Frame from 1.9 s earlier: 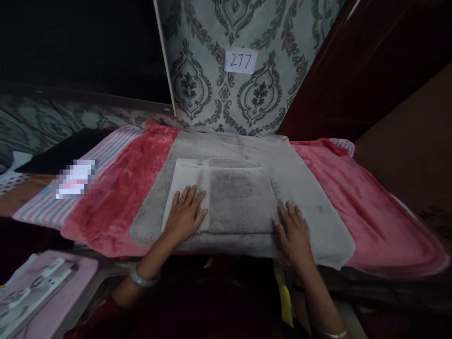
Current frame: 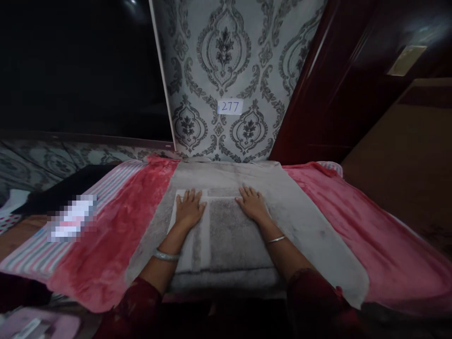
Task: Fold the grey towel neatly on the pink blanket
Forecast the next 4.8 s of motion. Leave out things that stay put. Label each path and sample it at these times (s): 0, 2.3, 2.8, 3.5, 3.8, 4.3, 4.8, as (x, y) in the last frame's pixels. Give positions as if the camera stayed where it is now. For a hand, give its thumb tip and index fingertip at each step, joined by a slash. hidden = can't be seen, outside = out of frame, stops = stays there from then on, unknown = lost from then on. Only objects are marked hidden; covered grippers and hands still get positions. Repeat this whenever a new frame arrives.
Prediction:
right hand: (236, 198)/(240, 189) (259, 197)/(258, 195) (256, 196)/(255, 189) (248, 198)/(254, 190) (252, 198)/(257, 189) (252, 198)/(257, 190) (221, 201)/(217, 192)

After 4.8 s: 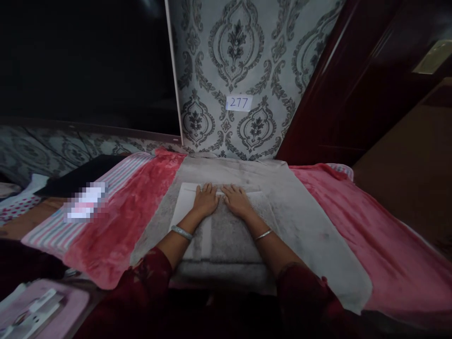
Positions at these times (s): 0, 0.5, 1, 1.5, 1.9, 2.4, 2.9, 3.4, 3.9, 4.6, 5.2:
left hand: (219, 195)/(217, 187) (218, 193)/(216, 186) (194, 195)/(188, 185) unknown
right hand: (223, 196)/(220, 188) (247, 190)/(249, 185) (248, 190)/(251, 185) (214, 235)/(213, 217) (263, 234)/(264, 219) (217, 217)/(216, 199) (245, 213)/(250, 199) (272, 223)/(274, 212) (210, 257)/(209, 234) (275, 251)/(271, 233) (188, 240)/(188, 217)

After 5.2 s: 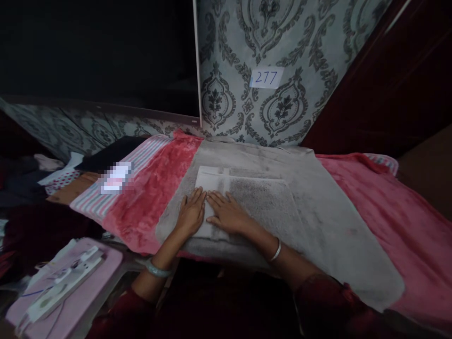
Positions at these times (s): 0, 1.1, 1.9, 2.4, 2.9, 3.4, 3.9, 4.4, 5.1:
small grey towel with pale stripes: (242, 207) (242, 207) (242, 207) (240, 208) (241, 206) (262, 140) (239, 210) stops
left hand: (201, 205)/(206, 193) (223, 206)/(226, 194) (226, 207)/(226, 193) unknown
right hand: (206, 220)/(205, 198) (238, 222)/(230, 203) (272, 179)/(275, 171) (274, 181)/(277, 174) (275, 181)/(274, 180) (316, 140)/(320, 128) (295, 245)/(281, 229) (262, 190)/(260, 173) (261, 180)/(267, 173)

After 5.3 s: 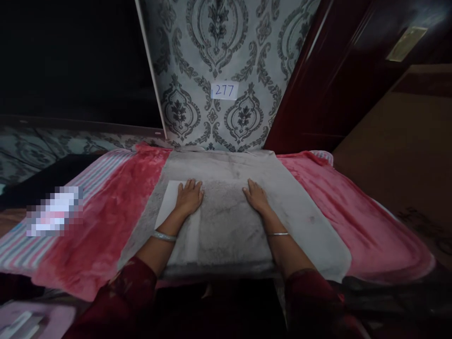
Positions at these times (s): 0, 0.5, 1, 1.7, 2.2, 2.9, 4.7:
left hand: (201, 191)/(200, 182) (200, 198)/(202, 186) (199, 216)/(201, 201) (177, 230)/(180, 215) (177, 228)/(179, 214) (177, 224)/(180, 212) unknown
right hand: (244, 188)/(248, 180) (201, 236)/(203, 213) (239, 238)/(245, 217) (276, 253)/(276, 251) (274, 251)/(278, 260) (285, 238)/(281, 237) (210, 194)/(211, 182)

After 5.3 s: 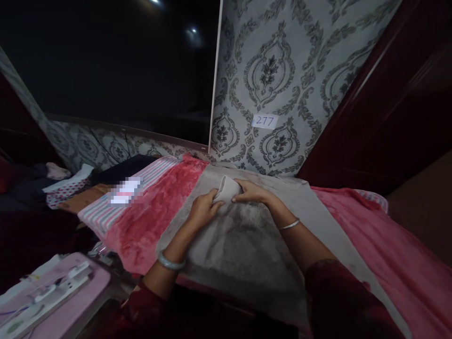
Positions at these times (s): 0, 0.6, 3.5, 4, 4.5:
small grey towel with pale stripes: (237, 229) (245, 226) (260, 201) (421, 310) hidden
left hand: (221, 203)/(220, 198) (187, 237)/(198, 232) unknown
right hand: (229, 202)/(224, 185) (243, 191)/(244, 183) (291, 219)/(285, 214) unknown

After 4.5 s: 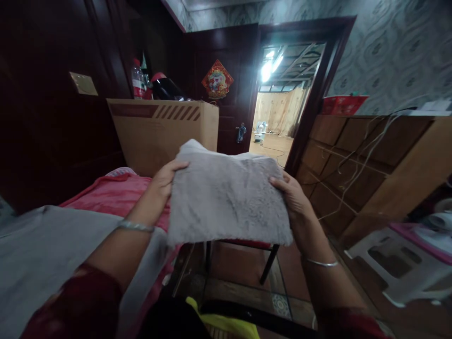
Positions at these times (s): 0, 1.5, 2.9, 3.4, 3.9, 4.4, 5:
small grey towel with pale stripes: (229, 196) (256, 199) (257, 201) (258, 205) (258, 205) (258, 205) hidden
left hand: (184, 169)/(189, 166) (240, 204)/(245, 179) (223, 203)/(228, 178) (212, 215)/(213, 190) (50, 335)/(52, 295) unknown
right hand: (267, 179)/(263, 167) (270, 201)/(272, 181) (284, 208)/(295, 186) (252, 197)/(256, 176) (247, 201)/(249, 183) (96, 315)/(85, 306) (122, 283)/(119, 267)

